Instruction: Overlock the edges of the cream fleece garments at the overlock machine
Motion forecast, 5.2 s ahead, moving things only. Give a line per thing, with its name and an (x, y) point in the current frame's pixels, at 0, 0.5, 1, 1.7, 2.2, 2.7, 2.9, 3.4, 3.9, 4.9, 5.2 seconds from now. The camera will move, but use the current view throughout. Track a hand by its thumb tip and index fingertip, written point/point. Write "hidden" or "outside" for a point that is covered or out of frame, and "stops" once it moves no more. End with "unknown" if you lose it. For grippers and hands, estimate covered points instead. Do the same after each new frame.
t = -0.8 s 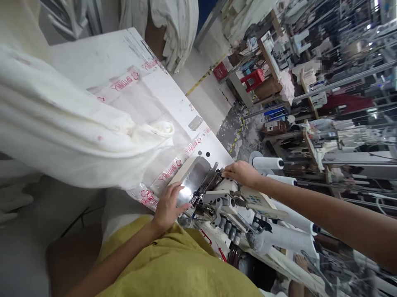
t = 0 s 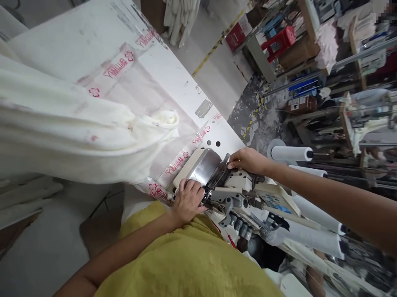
black tweezers: hidden hidden hidden hidden hidden (265, 269) (228, 244) (202, 224) (201, 216) (209, 219) (207, 218)
white sewing thread: hidden hidden hidden (201, 188) (199, 183) (198, 177) (196, 176) (197, 174) (196, 173) (195, 173) (198, 190)
left hand: (207, 206)/(204, 194) (202, 207)/(202, 192) (188, 190)/(191, 184) (191, 190)/(197, 181) (188, 175)/(189, 164) (188, 175)/(188, 169) (187, 174)/(188, 168) (186, 173)/(187, 169) (186, 174)/(187, 168) (184, 172)/(188, 169) (186, 186)/(190, 184)
right hand: (229, 165)/(230, 168) (231, 165)/(233, 169) (257, 179)/(254, 158) (197, 242)/(195, 235) (224, 220)/(222, 223) (253, 259)/(250, 258) (218, 246)/(218, 246) (202, 217)/(205, 222) (202, 211)/(205, 217) (212, 217)/(210, 215) (215, 227)/(210, 219)

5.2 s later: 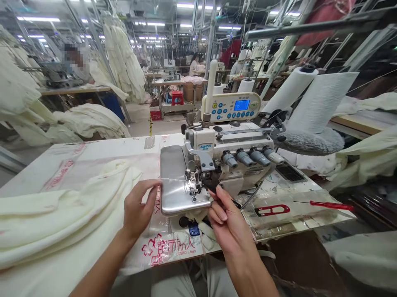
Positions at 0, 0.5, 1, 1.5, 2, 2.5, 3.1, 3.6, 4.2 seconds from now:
black tweezers: (220, 197) (237, 207) (231, 193) (240, 197) (243, 201) (247, 205) hidden hidden (259, 230)
red thread snips: (272, 210) (272, 210) (272, 210) (272, 210) (272, 210) (275, 201) (193, 200) (286, 219) (272, 220)
white sewing thread: (175, 180) (202, 184) (182, 181) (168, 178) (180, 185) (175, 187) (176, 193) hidden hidden
left hand: (155, 187)/(160, 183) (196, 191)/(198, 181) (173, 173)/(169, 178) (138, 171)/(140, 166) (173, 186)/(170, 187) (166, 189)/(164, 195) (170, 197)/(168, 204) (141, 173)/(137, 154) (145, 174)/(148, 168)
right hand: (219, 186)/(220, 193) (233, 200)/(235, 208) (232, 189)/(229, 190) (225, 186)/(226, 188) (283, 199)/(269, 195) (273, 212)/(275, 207) (192, 202)/(198, 198) (278, 218)/(286, 220) (274, 212)/(238, 211)

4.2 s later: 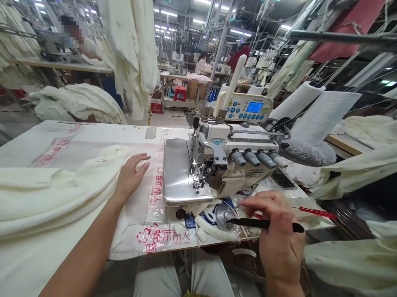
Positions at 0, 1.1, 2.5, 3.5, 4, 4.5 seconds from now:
black tweezers: (265, 224) (226, 206) (240, 207) (239, 189) (215, 253) hidden
white sewing thread: hidden hidden hidden (180, 168) (188, 167) (178, 183)
left hand: (147, 162)/(150, 158) (152, 164)/(154, 163) (154, 164)/(156, 162) (163, 170)/(167, 165) (180, 164)/(180, 166) (164, 185)/(161, 191)
right hand: (283, 208)/(244, 206) (215, 196)/(209, 191) (224, 194)/(227, 192) (231, 180)/(234, 184) (230, 272)/(238, 279) (235, 203)/(215, 193)

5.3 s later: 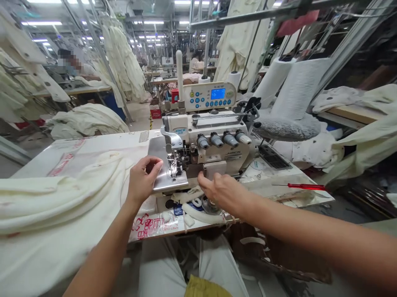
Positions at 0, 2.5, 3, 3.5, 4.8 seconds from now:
silver hinged cloth plate: (160, 163) (145, 169) (145, 159) stops
white hinged looper cover: (215, 171) (196, 196) stops
left hand: (162, 163)/(162, 165) (149, 189)/(130, 175) (128, 187)/(119, 172) (129, 173)/(134, 173) (128, 179)/(132, 177)

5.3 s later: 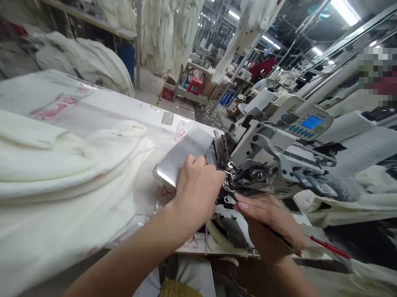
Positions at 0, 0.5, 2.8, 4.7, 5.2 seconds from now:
black tweezers: (264, 223) (331, 274) (279, 221) hidden (251, 210)
left hand: (216, 185)/(216, 191) (237, 229)/(226, 239) (313, 233)/(255, 179) (209, 179)/(206, 180) (209, 178)/(207, 179)
right hand: (243, 208)/(238, 208) (302, 252)/(285, 242) (267, 213)/(257, 209) unknown

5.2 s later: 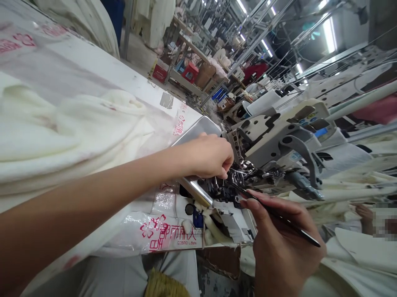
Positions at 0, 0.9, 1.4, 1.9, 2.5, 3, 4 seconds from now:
black tweezers: (279, 217) (274, 214) (228, 191) (254, 207) (283, 225) (272, 212) (274, 213)
left hand: (224, 176)/(220, 176) (232, 173)/(227, 164) (234, 164)/(229, 159) (248, 160)/(242, 162) (260, 197)/(239, 171) (256, 195)/(227, 164) (257, 194)/(238, 182)
right hand: (248, 201)/(260, 200) (244, 200)/(253, 201) (222, 184)/(229, 188) unknown

